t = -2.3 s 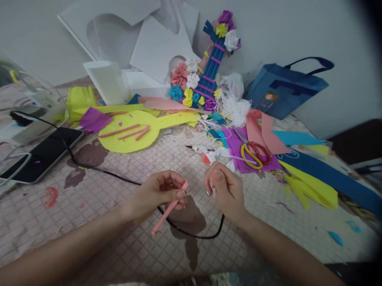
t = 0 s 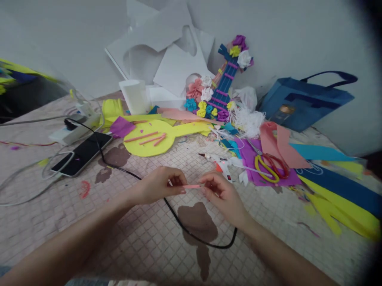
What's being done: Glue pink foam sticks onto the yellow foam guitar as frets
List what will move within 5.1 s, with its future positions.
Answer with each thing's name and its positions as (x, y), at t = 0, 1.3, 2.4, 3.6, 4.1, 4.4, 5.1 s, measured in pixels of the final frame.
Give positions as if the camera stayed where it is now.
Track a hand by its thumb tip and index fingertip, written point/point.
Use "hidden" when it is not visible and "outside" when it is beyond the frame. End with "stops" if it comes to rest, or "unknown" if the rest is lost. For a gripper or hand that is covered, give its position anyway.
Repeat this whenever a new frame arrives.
left hand: (187, 190)/(186, 190) (198, 175)/(200, 171) (192, 173)/(196, 163) (202, 187)/(205, 189) (200, 188)/(203, 194) (197, 184)/(200, 189) (200, 190)/(200, 199)
right hand: (202, 187)/(200, 184) (221, 169)/(201, 174) (218, 174)/(198, 182) (204, 182)/(203, 198) (204, 183)/(203, 202) (205, 181)/(198, 201) (202, 185)/(201, 206)

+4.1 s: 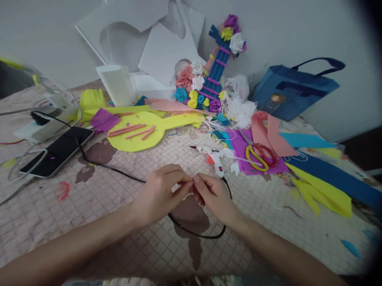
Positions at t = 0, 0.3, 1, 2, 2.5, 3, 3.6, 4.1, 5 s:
white hot glue gun: (214, 155) (214, 155) (214, 155) (214, 155) (214, 155) (214, 155) (214, 155) (212, 154) (241, 152)
left hand: (189, 182)/(193, 188) (187, 178)/(190, 184) (190, 185)/(190, 193) (160, 156)/(160, 142) (124, 116)/(126, 116) (125, 114)/(128, 113) (133, 117)/(130, 114) (132, 114)/(131, 119) unknown
right hand: (193, 176)/(193, 196) (195, 174)/(188, 195) (192, 179)/(191, 201) (206, 170)/(204, 170) (235, 164)/(232, 167) (233, 165)/(229, 169) (224, 167)/(228, 167) (216, 164)/(221, 165) (243, 162)/(236, 158)

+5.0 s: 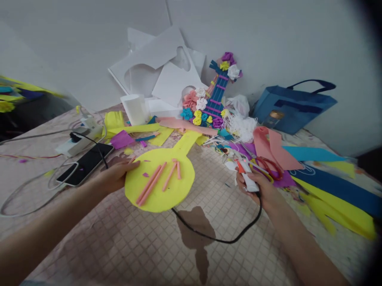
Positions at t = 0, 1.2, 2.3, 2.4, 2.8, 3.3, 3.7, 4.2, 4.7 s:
pink foam stick: hidden hidden hidden hidden (172, 179) (172, 180) (162, 169) (159, 172) (174, 178)
right hand: (245, 175)/(239, 171) (247, 178)/(243, 178) (240, 176)/(242, 180) (240, 175)/(241, 180) (239, 177)/(240, 183) (240, 175)/(239, 178) (240, 175)/(238, 178) (238, 177)/(238, 180) (238, 176)/(236, 177)

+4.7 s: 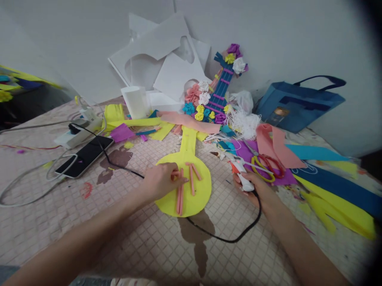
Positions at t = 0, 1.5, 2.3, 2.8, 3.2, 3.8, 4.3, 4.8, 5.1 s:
yellow foam guitar cutout: (184, 178) (184, 178) (184, 178) (184, 178) (183, 180) (191, 181) (185, 184) (192, 195) (192, 195)
white hot glue gun: (238, 166) (246, 164) (241, 162) (239, 164) (244, 163) (261, 160) (270, 173) (311, 175) (267, 180)
bunch of pink foam sticks: (185, 185) (197, 181) (152, 144) (144, 149) stops
left hand: (185, 178)/(173, 177) (190, 175)/(197, 180) (154, 146)/(151, 145) (165, 168)/(161, 163) (167, 160)/(168, 162) (163, 147)/(171, 148) (155, 161)/(162, 160) (159, 186)/(157, 191) (137, 218)/(126, 229)
right hand: (240, 173)/(238, 174) (248, 171)/(246, 175) (241, 171)/(241, 170) (238, 171)/(239, 173) (244, 169)/(244, 169) (261, 165)/(259, 167) (277, 182)/(275, 190) (318, 198)/(299, 197) (271, 197)/(260, 202)

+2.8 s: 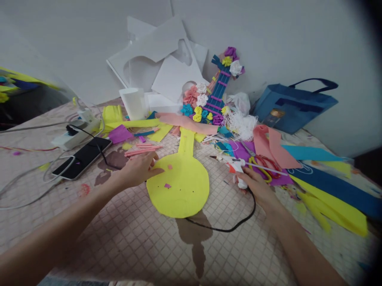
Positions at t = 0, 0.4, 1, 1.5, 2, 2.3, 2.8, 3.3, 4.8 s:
yellow foam guitar cutout: (180, 180) (180, 181) (188, 182) (182, 185) (190, 196) (190, 196) (190, 196) (190, 196) (185, 198)
white hot glue gun: (236, 164) (241, 163) (257, 161) (266, 173) (303, 175) (262, 180) (235, 189) (237, 195) (241, 187)
left hand: (163, 169)/(159, 164) (165, 161)/(166, 163) (161, 149)/(169, 149) (153, 162)/(160, 161) (156, 187)/(155, 192) (135, 219)/(123, 231) (127, 262)/(131, 269) (142, 258)/(141, 269) (159, 203)/(161, 186)
right hand: (235, 172)/(236, 174) (241, 169)/(241, 169) (257, 165)/(255, 167) (272, 182)/(270, 190) (309, 197)/(292, 196) (266, 197)/(255, 201) (233, 210)/(234, 213) (230, 213)/(229, 218) (234, 197)/(237, 213)

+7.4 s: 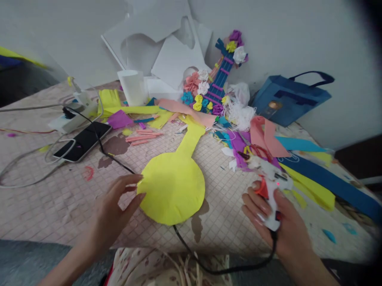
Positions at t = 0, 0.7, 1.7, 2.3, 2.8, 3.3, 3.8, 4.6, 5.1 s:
yellow foam guitar cutout: (174, 183) (145, 162) (184, 175) stops
white hot glue gun: (271, 177) (262, 181) (202, 177) (180, 173) (177, 172) (169, 171) (181, 163) (183, 173) (181, 172)
left hand: (143, 193)/(143, 182) (136, 146)/(134, 133) unknown
right hand: (271, 188)/(258, 192) (266, 193)/(248, 193) (201, 193)/(195, 188) (182, 183)/(179, 184) (179, 183)/(174, 181) (171, 179)/(176, 182) (181, 178)/(179, 177) (186, 183)/(185, 185) (184, 182)/(181, 181)

